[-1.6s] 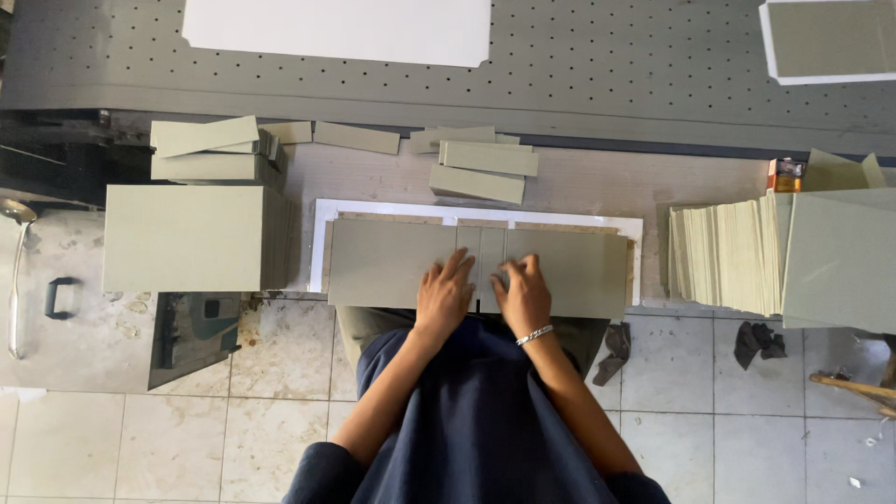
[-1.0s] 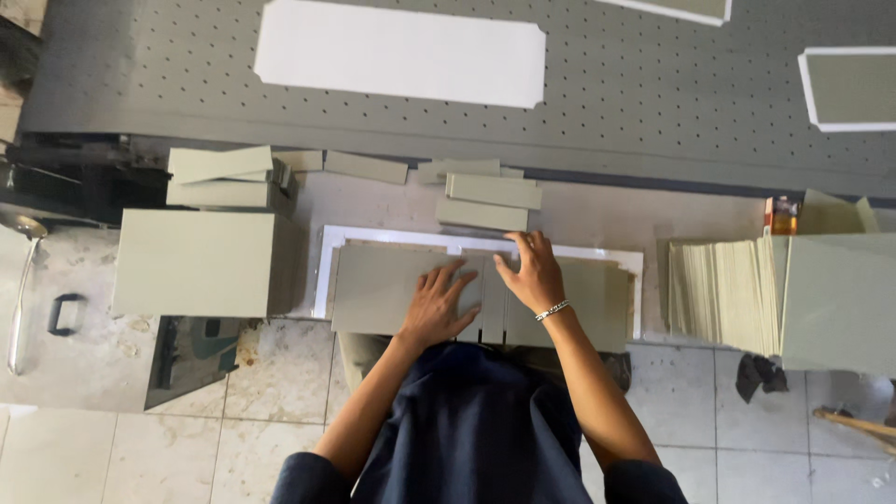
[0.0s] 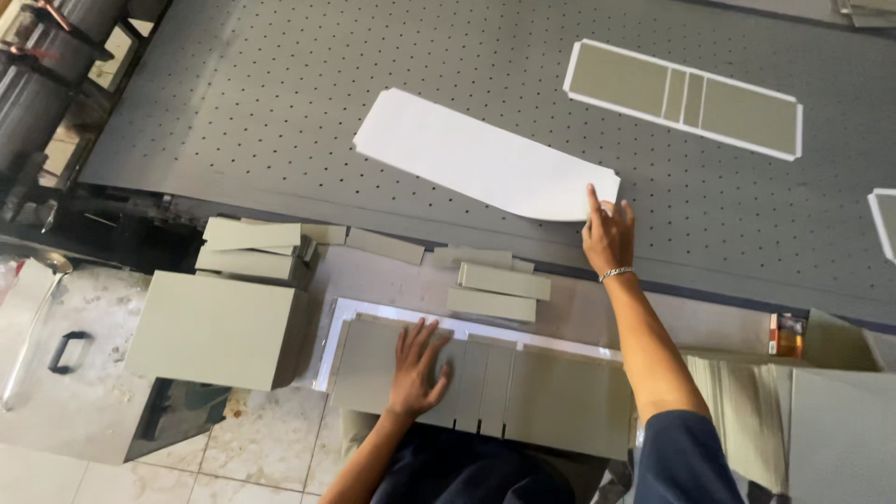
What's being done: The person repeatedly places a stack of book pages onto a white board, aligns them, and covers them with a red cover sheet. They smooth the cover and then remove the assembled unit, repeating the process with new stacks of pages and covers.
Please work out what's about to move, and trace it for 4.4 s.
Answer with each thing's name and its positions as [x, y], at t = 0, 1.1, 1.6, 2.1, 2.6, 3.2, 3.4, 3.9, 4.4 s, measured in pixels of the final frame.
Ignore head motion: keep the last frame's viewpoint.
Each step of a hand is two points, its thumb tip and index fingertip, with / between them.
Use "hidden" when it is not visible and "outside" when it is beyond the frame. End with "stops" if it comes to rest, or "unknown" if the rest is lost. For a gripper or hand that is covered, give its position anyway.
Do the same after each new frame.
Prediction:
red cover sheet with white back: [486, 158] [607, 415] [514, 416] [516, 404] [508, 401] [484, 399] [482, 396] [483, 392] [486, 390]
left hand: [447, 367]/[450, 336] [320, 266]/[280, 230] [312, 361]/[330, 364] [318, 351]/[339, 337] [326, 348]/[342, 337] [339, 345]/[353, 326] [335, 346]/[354, 322] [350, 351]/[355, 325] [370, 338]/[357, 311]
right hand: [592, 219]/[589, 186] [803, 290]/[808, 296] [634, 402]/[633, 388] [630, 399]/[633, 388] [630, 396]/[633, 385] [628, 395]/[637, 385] [634, 393]/[641, 384] [632, 392]/[648, 381] [462, 379]/[466, 345]

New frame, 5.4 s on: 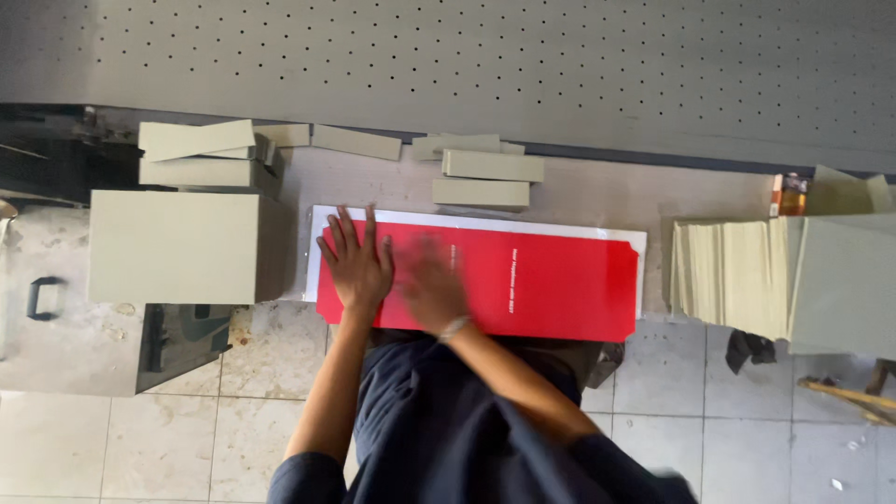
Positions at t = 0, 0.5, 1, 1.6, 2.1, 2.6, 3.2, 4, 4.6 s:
red cover sheet with white back: [479, 280] [479, 280] [479, 280] [501, 216] [473, 19] [751, 45] stops
large grey cardboard panel: hidden hidden hidden [393, 229] outside [644, 41] stops
large grey cardboard panel: hidden hidden hidden [599, 237] [570, 35] [830, 60] stops
narrow grey cardboard strip: hidden hidden hidden [487, 235] [463, 8] [794, 60] stops
narrow grey cardboard strip: hidden hidden hidden [518, 235] [494, 11] [867, 78] stops
large grey cardboard panel: [847, 284] [847, 284] [847, 284] [847, 284] [847, 284] [847, 284] [847, 284] outside [570, 293]
left hand: [389, 238]/[369, 206] [431, 263]/[406, 227] [476, 323]/[495, 316] [319, 226]/[310, 203] [361, 2]/[310, 1] [405, 244]/[393, 224] [420, 264]/[391, 233] [426, 265]/[399, 237] [425, 262]/[398, 234]
right hand: [391, 282]/[399, 259] [568, 267]/[615, 231] [513, 323]/[491, 296] [668, 243]/[683, 241] [674, 15]/[705, 17] [559, 255]/[563, 240] [790, 340]/outside [866, 342]/[826, 323] [559, 326]/[535, 309]

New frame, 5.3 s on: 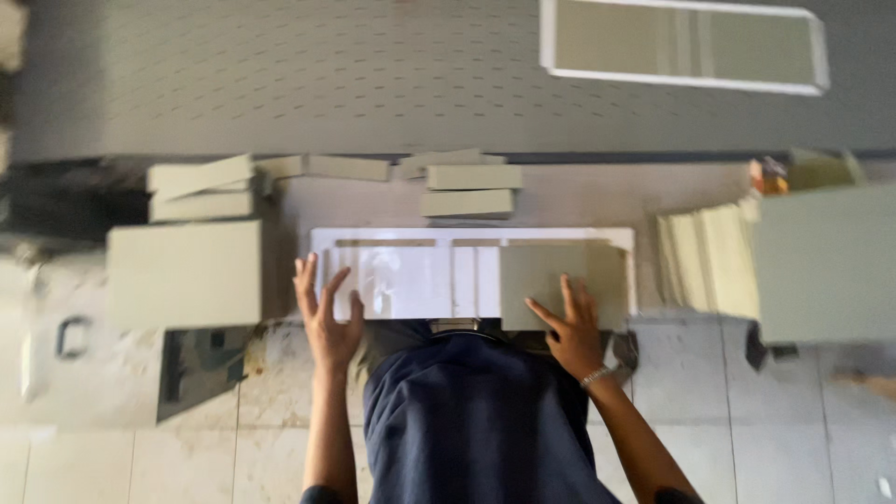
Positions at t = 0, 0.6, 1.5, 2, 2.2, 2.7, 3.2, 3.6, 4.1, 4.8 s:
large grey cardboard panel: [185, 274] [163, 288] [379, 290] stops
narrow grey cardboard strip: [468, 203] [468, 203] [468, 203] [468, 203] [468, 203] [474, 201] [447, 188] [454, 282] [461, 277] [464, 277]
narrow grey cardboard strip: [473, 176] [473, 176] [473, 176] [473, 176] [473, 176] [475, 175] [518, 140] [493, 282] stops
left hand: [354, 295]/[348, 271] [213, 324]/[206, 295] [410, 331]/[429, 312] [434, 325]/[432, 291] [432, 309]/[435, 289] [433, 219]/[446, 197] [420, 227]/[428, 186] [464, 330]/[461, 290] [474, 322]/[466, 281] [480, 321]/[466, 282]
right hand: [551, 332]/[526, 300] [544, 333]/[531, 299] [531, 329]/[526, 300] [524, 310]/[528, 299] [514, 257]/[518, 254] [513, 192]/[499, 167] [538, 179]/[542, 143] [493, 321]/[500, 291] [481, 319]/[493, 291] [486, 316]/[495, 288]

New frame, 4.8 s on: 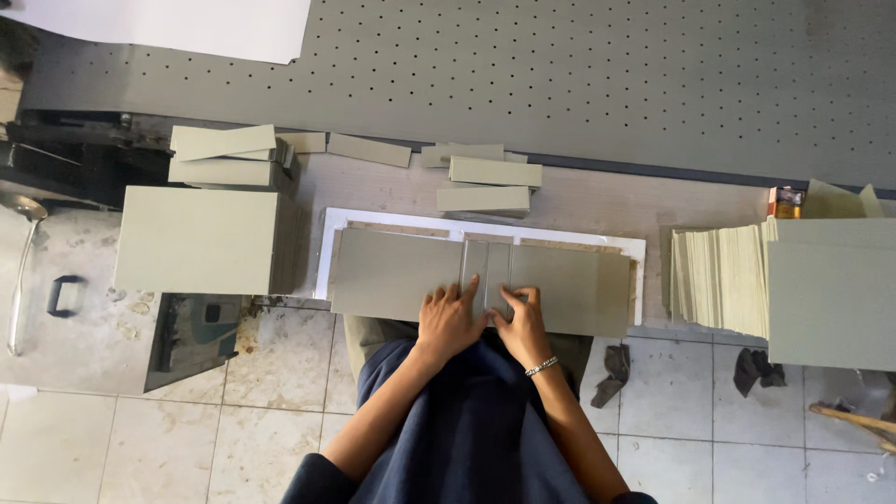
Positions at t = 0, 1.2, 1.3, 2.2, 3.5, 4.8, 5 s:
red cover sheet with white back: [161, 25] [161, 25] [161, 25] [161, 25] [431, 60] [514, 310] [515, 302]
left hand: [487, 317]/[476, 278] [475, 293]/[472, 263] [466, 280]/[472, 263] [445, 285]/[446, 261] [423, 125]/[422, 91] [323, 290]/[338, 270] [327, 272]/[334, 259]
right hand: [492, 314]/[502, 287] [488, 290]/[492, 258] [497, 282]/[494, 258] [493, 283]/[527, 242] [526, 97]/[515, 93] [637, 288]/[637, 279] [634, 289]/[633, 279]

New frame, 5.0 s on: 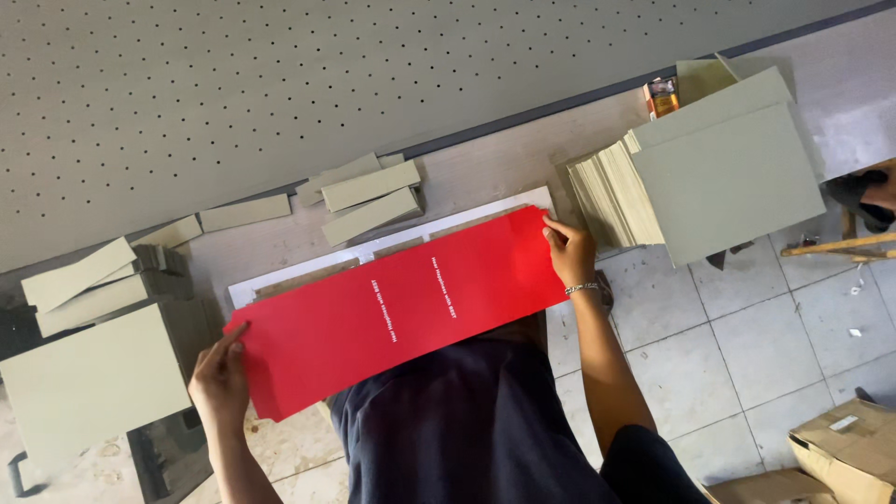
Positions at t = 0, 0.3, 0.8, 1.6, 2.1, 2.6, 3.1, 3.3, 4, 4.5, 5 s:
red cover sheet with white back: [410, 302] [407, 299] [410, 297] [413, 292] [412, 290] [411, 292] [420, 285] [419, 283] [407, 288] stops
left hand: [236, 344]/[239, 328] [228, 342]/[236, 319] [234, 345]/[241, 312] [249, 345]/[252, 304] [251, 340]/[256, 297] [249, 329]/[253, 299] [386, 280]/[369, 255] [301, 296]/[264, 279] [359, 288]/[335, 279] [290, 300]/[257, 283] [358, 307]/[331, 282]
right hand: [546, 228]/[543, 218] [543, 226]/[542, 216] [545, 227]/[543, 216] [547, 226]/[548, 216] [547, 224]/[548, 214] [545, 226]/[546, 218] [544, 224]/[560, 205] [546, 228]/[555, 204] [490, 222]/[515, 184] [390, 278]/[407, 236] [475, 258]/[487, 216]

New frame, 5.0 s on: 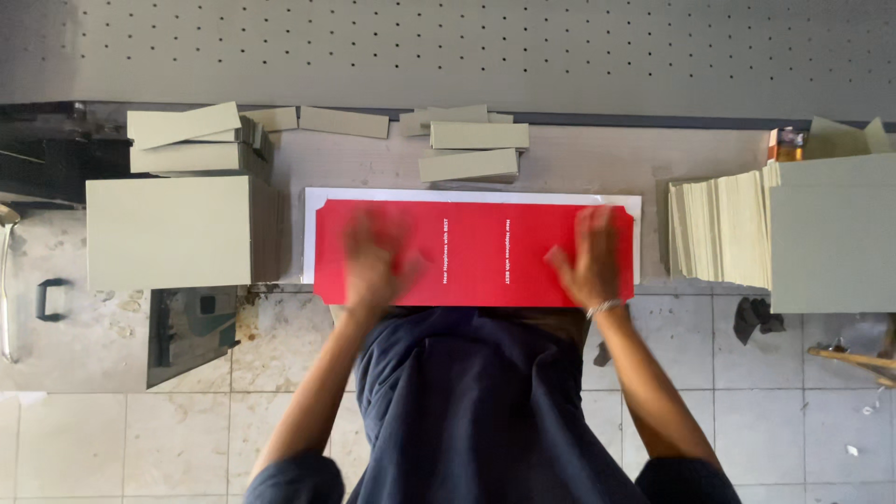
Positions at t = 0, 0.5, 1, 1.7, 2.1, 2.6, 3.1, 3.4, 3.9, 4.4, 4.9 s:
red cover sheet with white back: [476, 253] [476, 253] [470, 204] outside stops
large grey cardboard panel: hidden hidden [572, 210] outside outside outside outside outside outside outside hidden
large grey cardboard panel: hidden hidden [376, 202] outside stops
large grey cardboard panel: [836, 245] [836, 245] [836, 245] [836, 245] [836, 245] [836, 245] [862, 240] [825, 282] [568, 262] [562, 251] [566, 245]
left hand: [424, 255]/[405, 222] [464, 302]/[481, 293] [290, 211]/[289, 199] [331, 73]/[302, 34] [273, 313]/[302, 299] [272, 286]/[295, 263] [287, 327]/[302, 312] [300, 349]/[314, 340] [315, 345]/[326, 341] [266, 353]/[260, 354] [211, 292]/[199, 252]
right hand: [549, 248]/[578, 211] [506, 294]/[482, 269] [644, 215]/[655, 205] [646, 53]/[660, 39] unknown

